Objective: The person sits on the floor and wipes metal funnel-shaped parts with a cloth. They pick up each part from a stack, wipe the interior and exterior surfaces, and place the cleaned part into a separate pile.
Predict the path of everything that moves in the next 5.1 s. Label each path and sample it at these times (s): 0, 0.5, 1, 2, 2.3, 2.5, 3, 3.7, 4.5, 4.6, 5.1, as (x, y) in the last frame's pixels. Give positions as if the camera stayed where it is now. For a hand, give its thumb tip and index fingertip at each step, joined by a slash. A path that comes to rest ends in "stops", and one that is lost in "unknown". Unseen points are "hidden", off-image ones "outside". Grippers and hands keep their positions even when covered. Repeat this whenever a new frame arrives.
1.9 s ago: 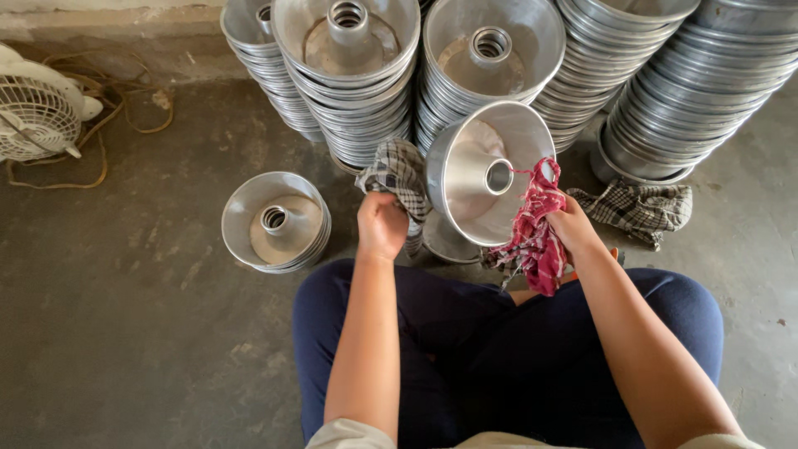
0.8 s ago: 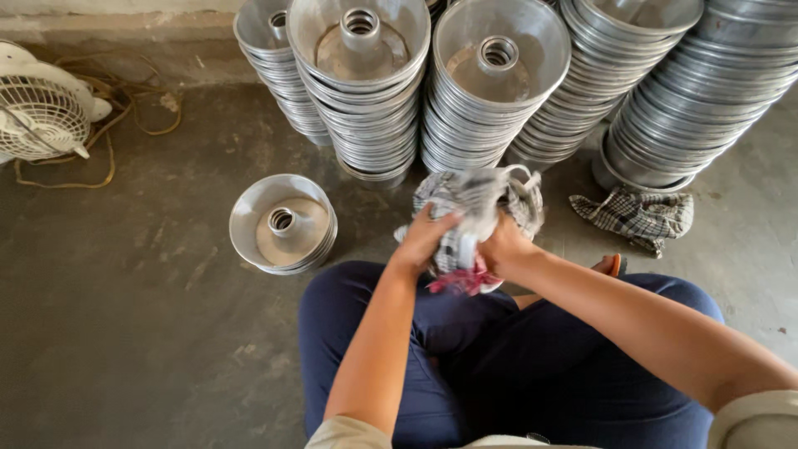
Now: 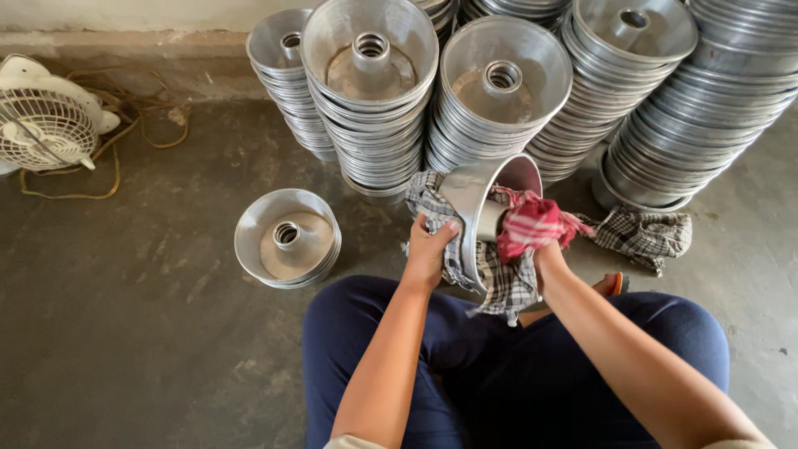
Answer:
aluminium tube cake pan: (486, 218) (466, 192) (465, 194) (474, 205) (464, 209) (471, 208) (471, 209) (477, 206) (508, 202) (529, 200) (634, 211)
grey checkered cloth: (434, 215) (421, 210) (429, 216) (434, 219) (425, 220) (431, 218) (431, 222) (434, 221) (462, 221) (479, 219) (568, 227)
red and checkered rag bundle: (526, 239) (493, 245) (498, 216) (512, 224) (491, 241) (506, 220) (503, 224) (513, 220) (534, 237) (555, 236) (658, 245)
left hand: (454, 224)/(446, 204) (443, 215)/(434, 202) (453, 226)/(442, 208) (470, 233)/(459, 213) (455, 225)/(444, 211) (471, 232)/(456, 211) (467, 231)/(455, 213) (470, 232)/(458, 211) (493, 219)/(485, 208) (512, 221)/(500, 209) (595, 235)/(586, 225)
right hand: (503, 237)/(503, 222) (490, 242)/(481, 232) (453, 233)/(454, 224) (482, 209)/(475, 212) (451, 264)/(455, 253) (477, 212)/(468, 223) (474, 218)/(470, 220) (475, 221)/(470, 221) (500, 273)/(511, 254) (519, 270)/(530, 252) (605, 275)/(621, 261)

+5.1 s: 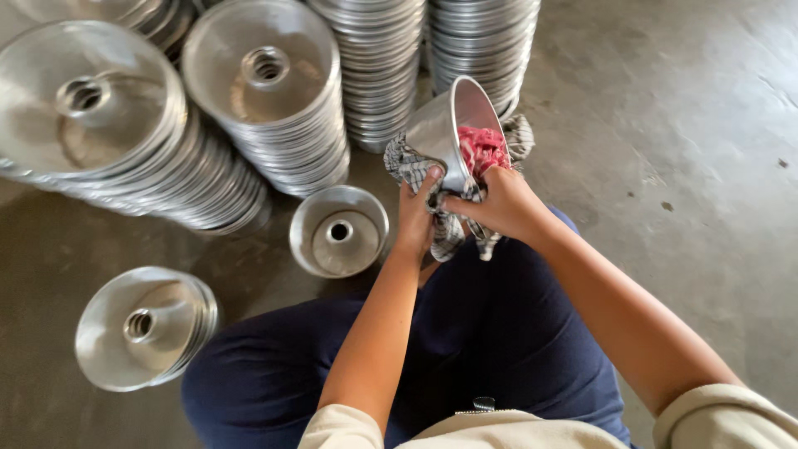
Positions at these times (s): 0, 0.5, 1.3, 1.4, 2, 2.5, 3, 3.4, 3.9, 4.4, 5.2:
aluminium tube cake pan: (454, 135) (493, 141) (502, 133) (499, 134) (501, 137) (489, 140) (477, 138) (479, 131) (486, 130) (481, 138) (417, 150)
grey checkered cloth: (414, 172) (444, 174) (458, 164) (455, 166) (458, 158) (445, 161) (438, 164) (439, 161) (452, 157) (447, 161) (385, 183)
red and checkered rag bundle: (480, 160) (503, 164) (534, 165) (531, 169) (525, 163) (511, 163) (502, 161) (514, 167) (522, 160) (511, 169) (442, 174)
left hand: (436, 171)/(431, 162) (441, 147)/(449, 148) (486, 165)/(463, 161) (480, 160)/(463, 157) (476, 147)/(470, 144) (459, 148)/(455, 144) (457, 149)/(449, 146) (477, 160)/(456, 147) (487, 157)/(475, 144) (465, 148)/(460, 144) (390, 165)/(389, 160)
right hand: (449, 209)/(461, 187) (476, 218)/(491, 199) (500, 159)/(502, 163) (492, 190)/(502, 185) (495, 216)/(506, 194) (485, 216)/(492, 188) (480, 215)/(489, 191) (488, 183)/(492, 179) (495, 163)/(499, 175) (484, 210)/(493, 187) (423, 222)/(443, 198)

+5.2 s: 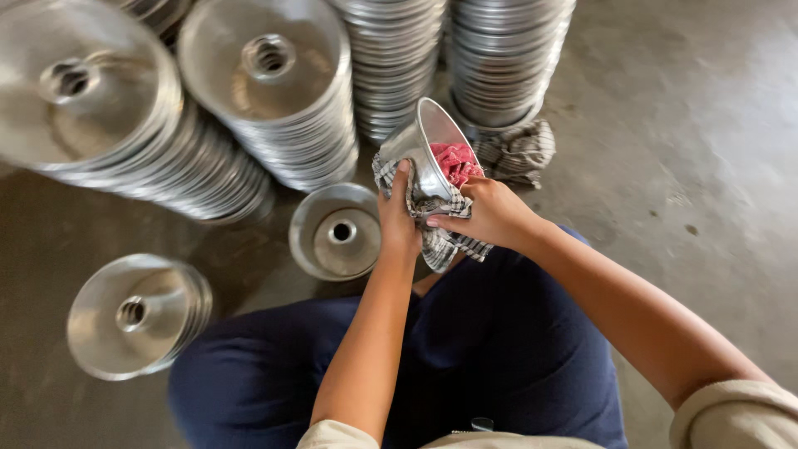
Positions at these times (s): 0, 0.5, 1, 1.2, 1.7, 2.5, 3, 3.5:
aluminium tube cake pan: (431, 152) (345, 177) (282, 211) (278, 217) (282, 216) (275, 219) (286, 229) (348, 237)
grey checkered cloth: (397, 183) (320, 216) (270, 252) (267, 259) (282, 258) (274, 260) (275, 273) (309, 255)
red and checkered rag bundle: (455, 178) (370, 198) (307, 226) (301, 232) (311, 225) (320, 240) (357, 155) (385, 180)
left hand: (403, 165)/(402, 160) (315, 198)/(325, 187) (251, 236)/(272, 222) (247, 241)/(267, 227) (270, 239)/(283, 224) (281, 243)/(269, 230) (248, 244)/(261, 233) (346, 266)/(313, 228)
right hand: (433, 226)/(455, 203) (358, 252)/(376, 217) (299, 283)/(309, 241) (294, 288)/(301, 246) (294, 267)/(306, 236) (308, 283)/(307, 255) (368, 182)/(357, 149) (345, 213)/(334, 206)

